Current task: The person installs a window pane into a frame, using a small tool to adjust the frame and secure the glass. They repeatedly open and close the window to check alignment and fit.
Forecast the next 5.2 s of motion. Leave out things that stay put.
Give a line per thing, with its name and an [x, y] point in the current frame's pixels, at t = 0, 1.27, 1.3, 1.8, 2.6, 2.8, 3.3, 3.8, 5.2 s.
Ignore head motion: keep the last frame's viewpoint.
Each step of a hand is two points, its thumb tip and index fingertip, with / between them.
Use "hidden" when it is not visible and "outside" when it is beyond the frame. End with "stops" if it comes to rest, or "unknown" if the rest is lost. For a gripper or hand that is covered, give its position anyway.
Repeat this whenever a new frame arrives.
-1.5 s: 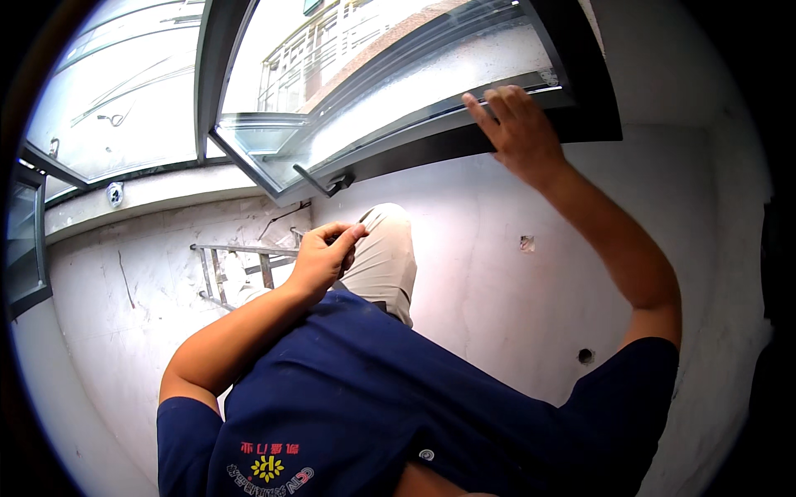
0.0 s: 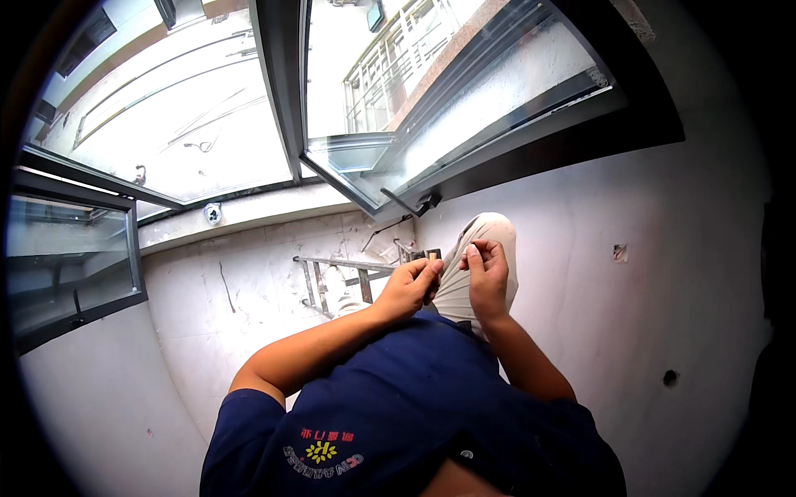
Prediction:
black-framed glass window sash: [448, 93] [473, 113] [471, 119] [313, 153] [257, 161] stops
handful of black plastic glazing clips: [432, 281] [428, 221] [425, 219] hidden hidden hidden [360, 265] [363, 264] [360, 240]
small black glazing clip: [473, 252] [496, 168] [495, 171] [424, 211] [356, 134] [345, 126] [309, 124] [298, 109] [299, 99]
left hand: [440, 261]/[437, 284] [422, 179]/[418, 166] [421, 174]/[414, 160] [295, 227]/[290, 208] [292, 172]/[290, 167] [307, 256]/[329, 237] [331, 240]/[343, 242] [328, 248]/[347, 239] [329, 230]/[352, 227]
right hand: [472, 248]/[472, 244] [501, 164]/[493, 165] [499, 169]/[490, 170] [428, 213]/[418, 209] [358, 135]/[354, 134] [343, 130]/[344, 130] [310, 127]/[311, 128] [299, 110]/[297, 108] [300, 101]/[299, 91]

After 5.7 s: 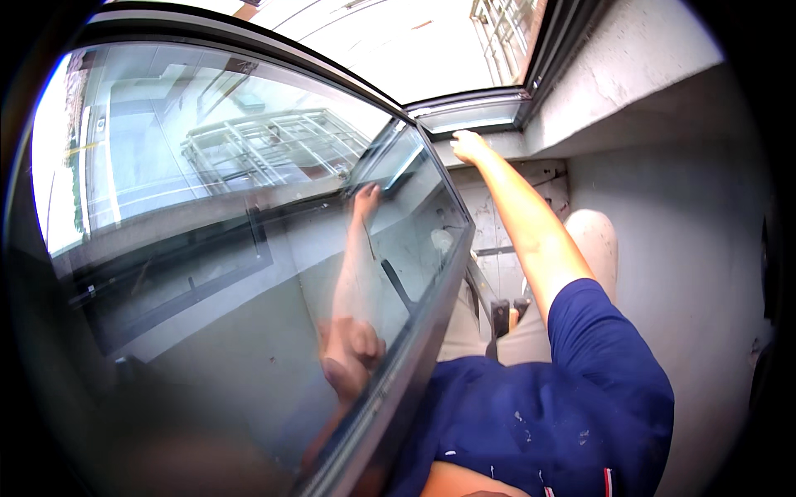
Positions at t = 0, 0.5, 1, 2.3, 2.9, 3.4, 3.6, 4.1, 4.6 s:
black-framed glass window sash: [261, 230] [254, 226] [265, 168] [532, 45] stops
handful of black plastic glazing clips: hidden hidden hidden [420, 310] [392, 300] [402, 299] [402, 309] [403, 315] [420, 326]
small black glazing clip: hidden hidden hidden [425, 303] [395, 263] [356, 171] [348, 114] [337, 77] [343, 75]
left hand: [314, 316]/[349, 319] [312, 285]/[340, 281] [361, 258]/[395, 250] [392, 285]/[413, 297] [369, 277]/[385, 284] [389, 281]/[398, 289] [388, 291]/[397, 299] [388, 299]/[397, 307] [408, 307]/[416, 315]
right hand: [450, 144]/[453, 138] [483, 166]/[486, 154] [476, 304]/[482, 293] [417, 304]/[421, 299] [395, 254]/[398, 253] [353, 172]/[358, 170] [345, 112]/[349, 118] [332, 80]/[339, 80] [339, 78]/[339, 80]

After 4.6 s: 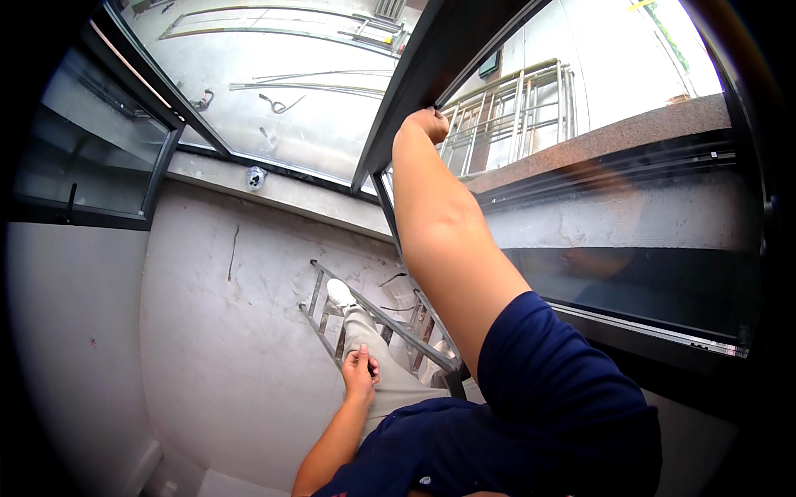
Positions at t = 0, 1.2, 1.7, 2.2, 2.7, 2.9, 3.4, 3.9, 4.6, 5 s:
black-framed glass window sash: [566, 180] [566, 180] [566, 180] [566, 180] [566, 180] [566, 180] [566, 180] [514, 163] [394, 200] [357, 271]
handful of black plastic glazing clips: [371, 368] [363, 366] [365, 362] [371, 363] [417, 371] [437, 383] [489, 388] hidden hidden hidden
small black glazing clip: hidden hidden hidden hidden hidden [462, 386] [572, 339] [590, 297] [494, 389] [481, 403]
left hand: [362, 346]/[365, 356] [353, 343]/[358, 354] [355, 339]/[361, 350] [349, 340]/[375, 347] [406, 346]/[430, 350] [433, 355]/[447, 365] [510, 355]/[506, 348] [536, 398]/[515, 409] [436, 483]/outside outside
right hand: [433, 111]/[429, 112] [414, 93]/[423, 104] [401, 142]/[426, 138] [382, 377]/[375, 362] [431, 385]/[434, 381] [464, 389]/[471, 387] [580, 337]/[578, 335] [595, 301]/[596, 292] [499, 384]/[496, 383] [492, 434]/[488, 432]

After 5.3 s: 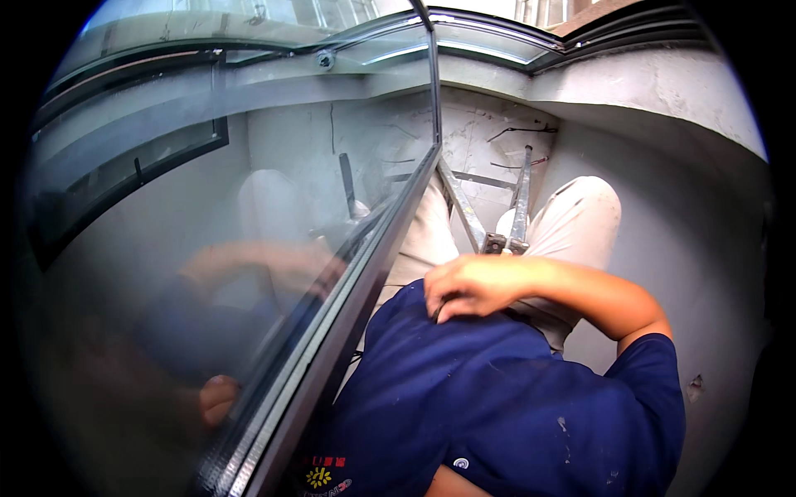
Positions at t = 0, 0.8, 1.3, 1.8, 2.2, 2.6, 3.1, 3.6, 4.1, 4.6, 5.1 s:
black-framed glass window sash: [243, 193] [251, 198] [247, 200] [235, 211] [239, 218] [215, 207] [206, 97] [591, 45] [651, 69] stops
handful of black plastic glazing clips: hidden hidden hidden hidden hidden hidden hidden hidden [440, 289] [444, 274] [440, 251]
small black glazing clip: [435, 316] [411, 174] [407, 178] [398, 179] hidden hidden hidden hidden hidden hidden hidden
left hand: [257, 416]/[251, 394] [274, 416]/[263, 407] [275, 401]/[258, 395] [265, 404]/[248, 397] [261, 399]/[247, 390] [260, 387]/[243, 376] [302, 439]/[237, 382] [580, 383]/[560, 373] [405, 249]/[479, 257] [425, 234]/[462, 255] [428, 208]/[454, 237]
right hand: [449, 323]/[441, 314] [419, 187]/[419, 181] [423, 214]/[422, 191] [409, 216]/[409, 193] [415, 215]/[410, 189] [425, 212]/[420, 188] [458, 198]/[456, 163] [546, 223]/[563, 203] [474, 286]/[471, 265] [449, 267]/[456, 261] [543, 117]/[544, 116]

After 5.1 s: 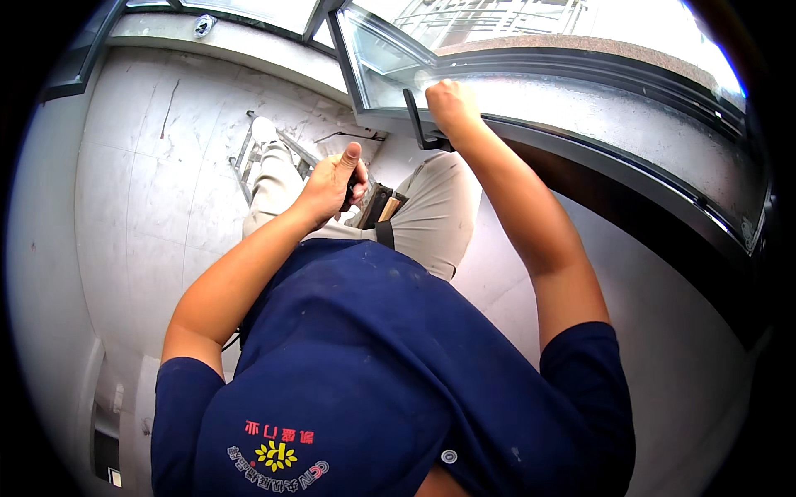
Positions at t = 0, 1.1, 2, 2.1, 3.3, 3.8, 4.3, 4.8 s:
black-framed glass window sash: [547, 81] [547, 81] [547, 81] [547, 81] [561, 82] [545, 68] [562, 56] [551, 28]
handful of black plastic glazing clips: [351, 190] [330, 189] [339, 185] [337, 184] [330, 183] [322, 178] [302, 176] [304, 185]
left hand: [354, 143]/[361, 180] [330, 139]/[336, 177] [342, 136]/[342, 171] [341, 137]/[340, 171] [337, 139]/[334, 171] [326, 136]/[325, 165] [301, 133]/[304, 164] [301, 142]/[304, 171]
right hand: [440, 102]/[439, 102] [432, 121]/[435, 111] [429, 129]/[434, 121] [427, 134]/[432, 126] [432, 143]/[433, 116] [424, 138]/[433, 109] [479, 117]/[482, 100] [492, 89]/[501, 98]

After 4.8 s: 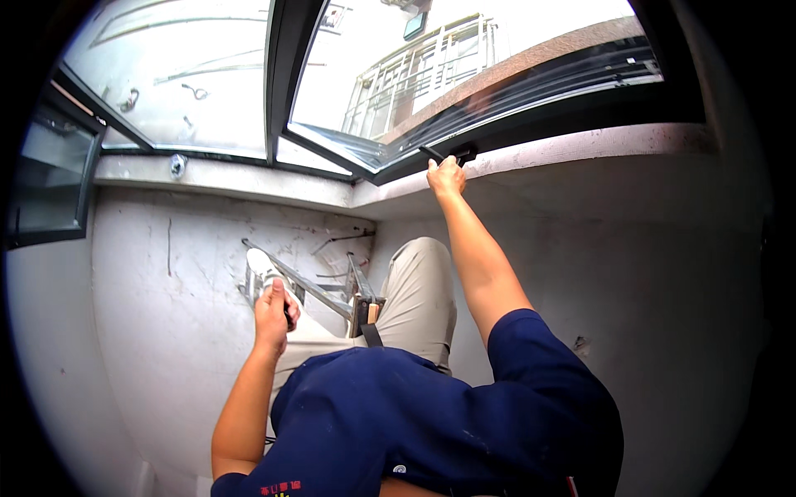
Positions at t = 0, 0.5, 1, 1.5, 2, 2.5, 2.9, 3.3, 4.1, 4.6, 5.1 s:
black-framed glass window sash: [454, 75] [415, 38] [405, 27] [402, 35] [404, 17] [413, 3] [430, 2] [433, 1] [424, 2] [427, 3] [416, 26]
handful of black plastic glazing clips: [289, 314] [302, 320] [299, 318] [283, 324] [284, 323] [287, 329] [286, 330] [290, 332] [280, 333] [269, 337] [288, 339]
left hand: [274, 279]/[285, 302] [296, 286]/[301, 310] [294, 283]/[298, 306] [273, 290]/[280, 313] [276, 289]/[281, 313] [283, 298]/[285, 321] [284, 296]/[284, 322] [290, 298]/[289, 324] [273, 299]/[274, 324] [261, 300]/[264, 324] [284, 303]/[285, 329]
right hand: [431, 160]/[444, 164] [425, 132]/[440, 151] [428, 123]/[446, 129] [451, 133]/[452, 137] [460, 129]/[440, 132] [450, 112]/[431, 122] [442, 113]/[449, 129] [450, 111]/[437, 119] [429, 118]/[448, 128] [442, 129]/[453, 133] [390, 221]/[393, 212]

